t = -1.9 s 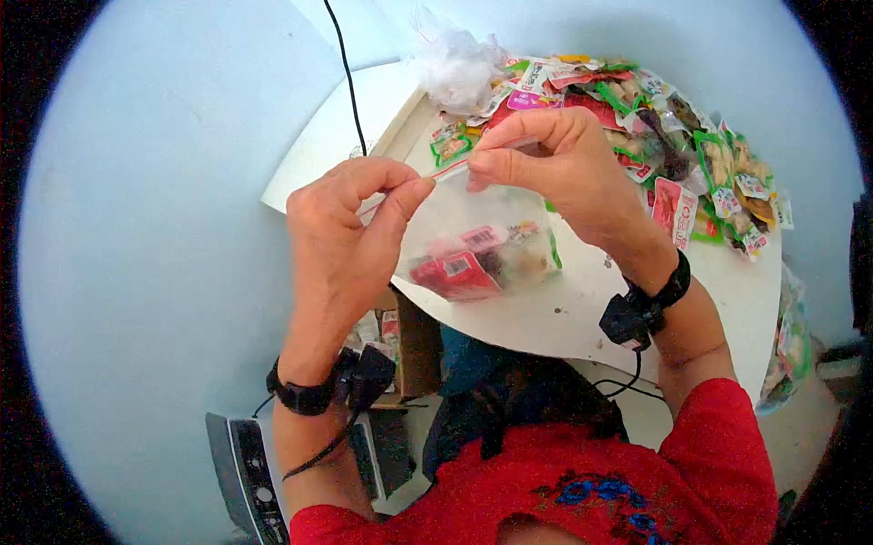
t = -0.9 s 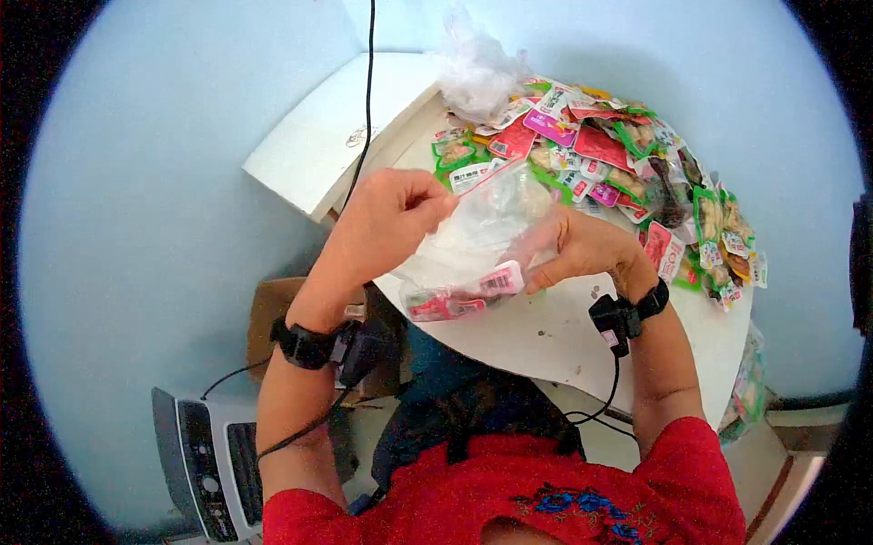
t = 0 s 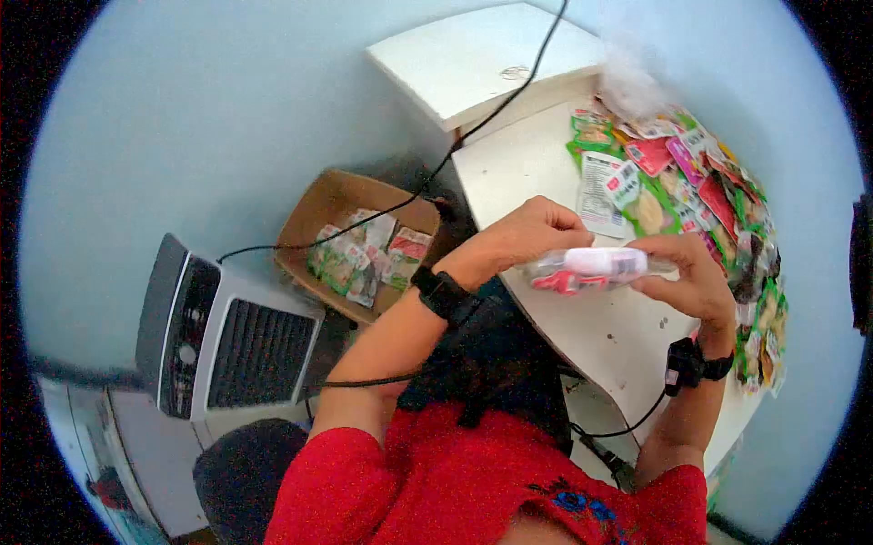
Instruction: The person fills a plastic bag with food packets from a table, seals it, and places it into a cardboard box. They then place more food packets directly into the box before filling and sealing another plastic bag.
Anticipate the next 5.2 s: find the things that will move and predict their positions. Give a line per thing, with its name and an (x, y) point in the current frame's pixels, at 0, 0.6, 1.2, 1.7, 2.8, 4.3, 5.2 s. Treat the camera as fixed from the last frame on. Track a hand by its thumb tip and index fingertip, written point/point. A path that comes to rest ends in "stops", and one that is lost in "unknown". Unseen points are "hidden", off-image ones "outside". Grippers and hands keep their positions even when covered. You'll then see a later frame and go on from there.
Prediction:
clear zip bag filled with snack packets: (589, 268) (538, 269) (453, 281) (419, 284) (447, 261) (423, 345) (401, 275)
left hand: (590, 237)/(583, 249) (500, 298)/(529, 266) (432, 292)/(450, 256) (412, 292)/(415, 254) (462, 318)/(446, 257) (401, 358)/(427, 328) (371, 287)/(396, 273)
right hand: (633, 292)/(628, 263) (595, 227)/(589, 228) (515, 244)/(501, 250) (500, 252)/(501, 237) (478, 245)/(465, 236) (429, 356)/(422, 323) (420, 271)/(417, 268)

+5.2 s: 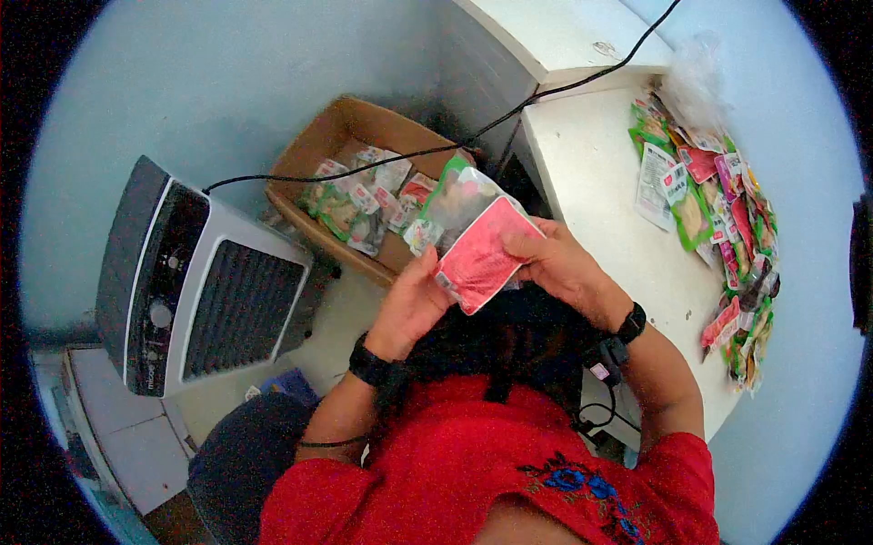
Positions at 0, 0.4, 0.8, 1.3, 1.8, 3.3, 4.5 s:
clear zip bag filled with snack packets: (471, 234) (423, 232) (372, 211) (346, 162) (351, 164) (353, 159) (365, 156)
left hand: (432, 245)/(455, 229) (397, 234)/(418, 224) (363, 213)/(378, 206) (334, 166)/(346, 167) (338, 164)/(344, 169) (371, 155)/(357, 143) (599, 182)/(598, 162)
right hand: (505, 234)/(490, 229) (513, 199)/(514, 167) (524, 216)/(518, 182) (523, 211)/(520, 184) (525, 209)/(522, 184) (529, 205)/(529, 188) (648, 128)/(641, 118)

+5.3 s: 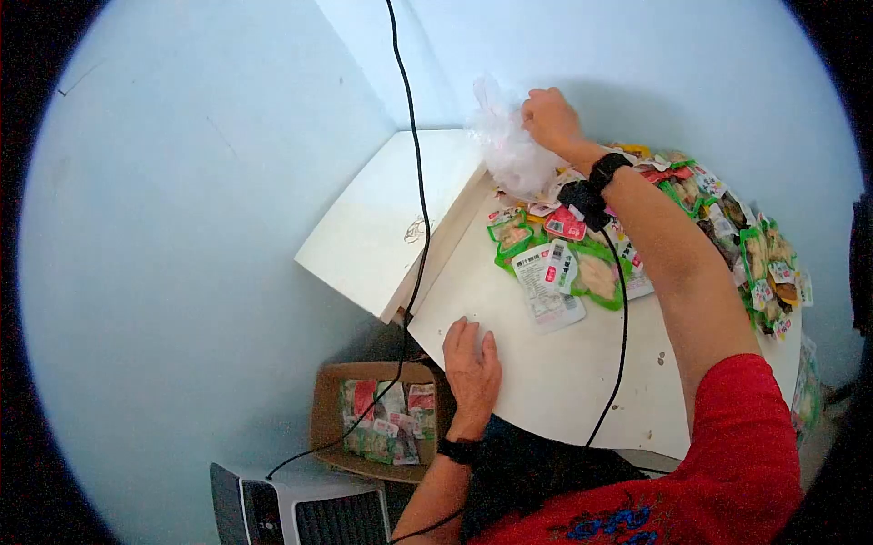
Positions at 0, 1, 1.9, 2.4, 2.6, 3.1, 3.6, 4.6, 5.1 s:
clear zip bag with red seal line: hidden (549, 318) (547, 365) (542, 343) (536, 342) (526, 347) (518, 344) (506, 339) (506, 340)
left hand: (488, 338)/(473, 325) (460, 335)/(483, 316) (443, 366)/(468, 367) (476, 374)/(482, 366) (465, 375)/(464, 374) (487, 369)/(468, 355) (574, 360)/(574, 336) (535, 374)/(548, 331) (530, 370)/(533, 335)
right hand: (530, 123)/(528, 116) (600, 261)/(587, 271) (605, 279)/(609, 292) (599, 274)/(596, 285) (604, 267)/(601, 278) (581, 289)/(568, 302) (574, 298)/(558, 307) (567, 350)/(552, 337) (602, 283)/(593, 268)

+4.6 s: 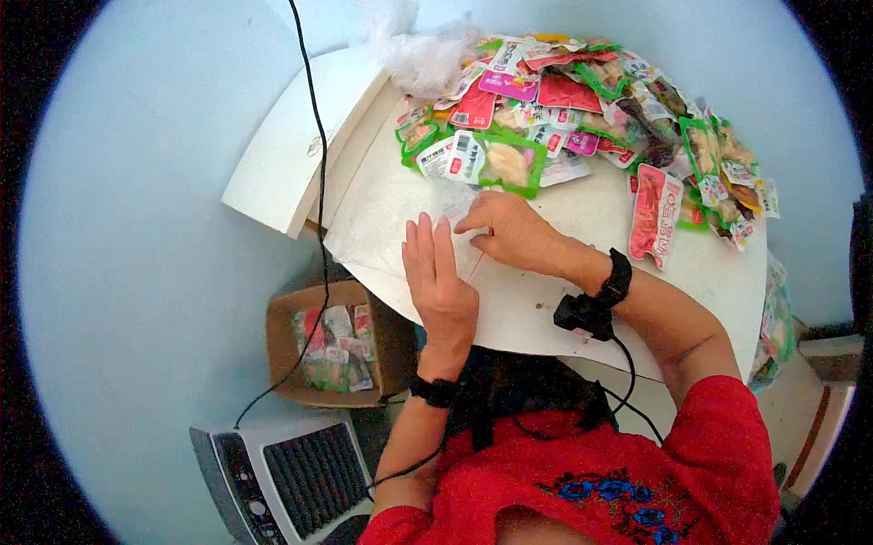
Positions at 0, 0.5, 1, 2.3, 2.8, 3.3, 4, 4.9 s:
green snack packet with white label: (496, 161) (496, 161) (511, 174) (444, 241) (396, 233) (392, 237) (383, 237) (383, 237)
purple and white snack packet: (439, 166) (439, 166) (439, 166) (439, 166) (439, 166) (439, 166) (448, 179) (520, 265)
left hand: (438, 270)/(440, 219) (434, 267)/(427, 226) (437, 263)/(427, 227) (453, 266)/(433, 223) (453, 273)/(434, 223) (449, 274)/(424, 226) (438, 283)/(417, 225) (442, 281)/(424, 224)
right hand: (476, 244)/(458, 230) (507, 167)/(495, 152) (483, 155)/(471, 153) (459, 239)/(448, 218) (426, 218)/(417, 226) (424, 248)/(424, 249) (488, 192)/(507, 190) (551, 308)/(549, 284)

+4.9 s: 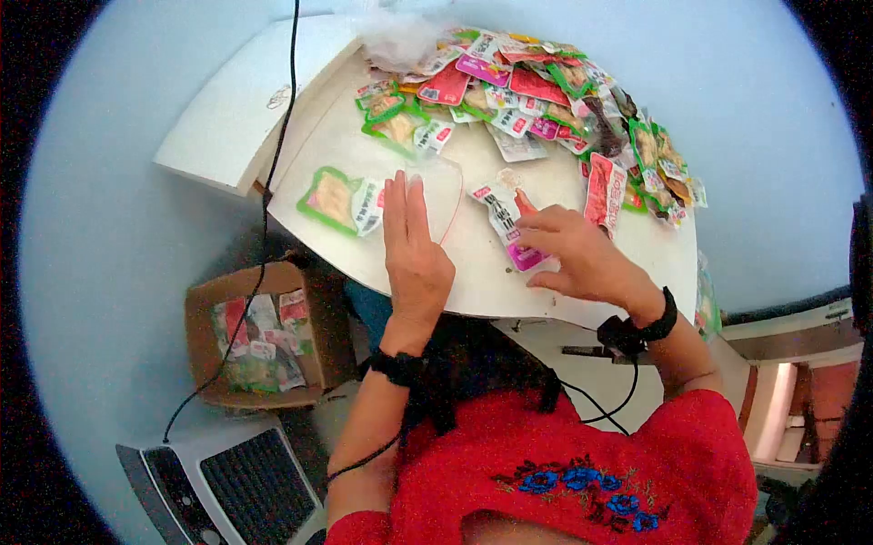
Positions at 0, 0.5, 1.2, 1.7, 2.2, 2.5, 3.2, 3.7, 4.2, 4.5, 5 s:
purple and white snack packet: (510, 222) (513, 220) (487, 213) (394, 171) (372, 160) (367, 170) stops
small green snack packet with pale pieces: (379, 99) (379, 99) (379, 99) (379, 99) (379, 99) (379, 99) (364, 98) (423, 80) (542, 183) (565, 208) (493, 212)
left hand: (417, 243)/(412, 179) (422, 242)/(431, 184) (432, 230)/(438, 179) (436, 228)/(438, 181) (438, 227)/(435, 179) (435, 232)/(436, 182) (436, 239)/(450, 214) (436, 237)/(441, 204) (429, 236)/(429, 183) (428, 240)/(429, 182) (435, 229)/(435, 179)
right hand: (532, 267)/(530, 243) (529, 239)/(553, 224) (508, 194)/(495, 191) (428, 181)/(406, 170) (405, 174)/(388, 170) (430, 185)/(414, 186) (357, 112)/(375, 101) (427, 91)/(427, 94) (545, 181)/(537, 169) (574, 199)/(572, 198) (523, 217)/(508, 196)

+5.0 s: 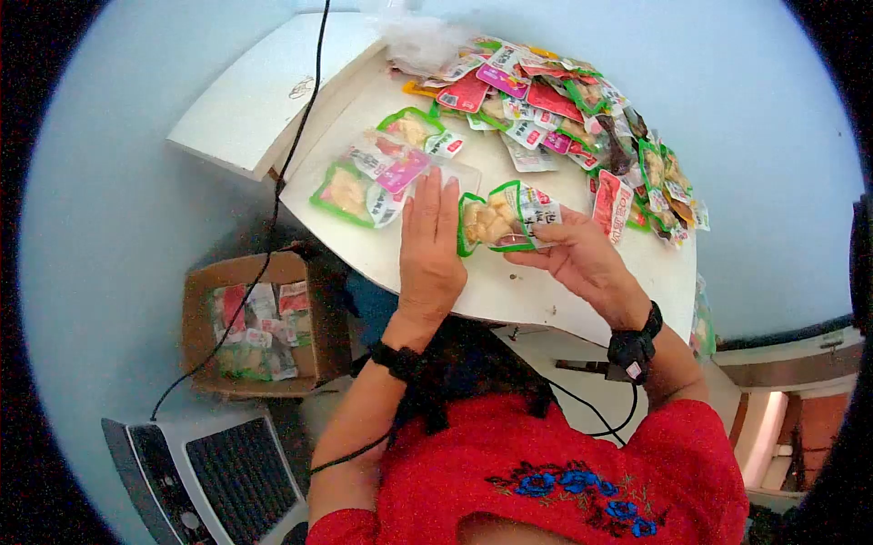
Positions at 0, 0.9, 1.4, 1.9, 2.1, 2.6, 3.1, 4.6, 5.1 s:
clear zip bag with red seal line: (389, 184) (386, 175) (389, 174) (387, 179) (397, 177) (413, 182) (409, 180) (384, 182) (374, 179)
small green snack packet with pale pieces: (505, 218) (389, 145) stops
red and white snack packet: (611, 206) (611, 206) (611, 206) (611, 206) (611, 206) (611, 206) (607, 212) (394, 181) (368, 189)
left hand: (447, 231)/(451, 182) (453, 229)/(454, 179) (462, 231)/(453, 181) (441, 233)/(447, 184) (444, 233)/(453, 182) (441, 240)/(462, 206) (442, 243)/(455, 187) (453, 233)/(451, 181) (447, 234)/(445, 181)
right hand: (534, 225)/(520, 204) (417, 165)/(390, 157) (428, 158)/(403, 154) (508, 164)/(496, 163) (526, 196)/(516, 196) (628, 210)/(633, 206) (596, 213)/(617, 183) (441, 189)/(423, 175) (426, 179)/(411, 180)

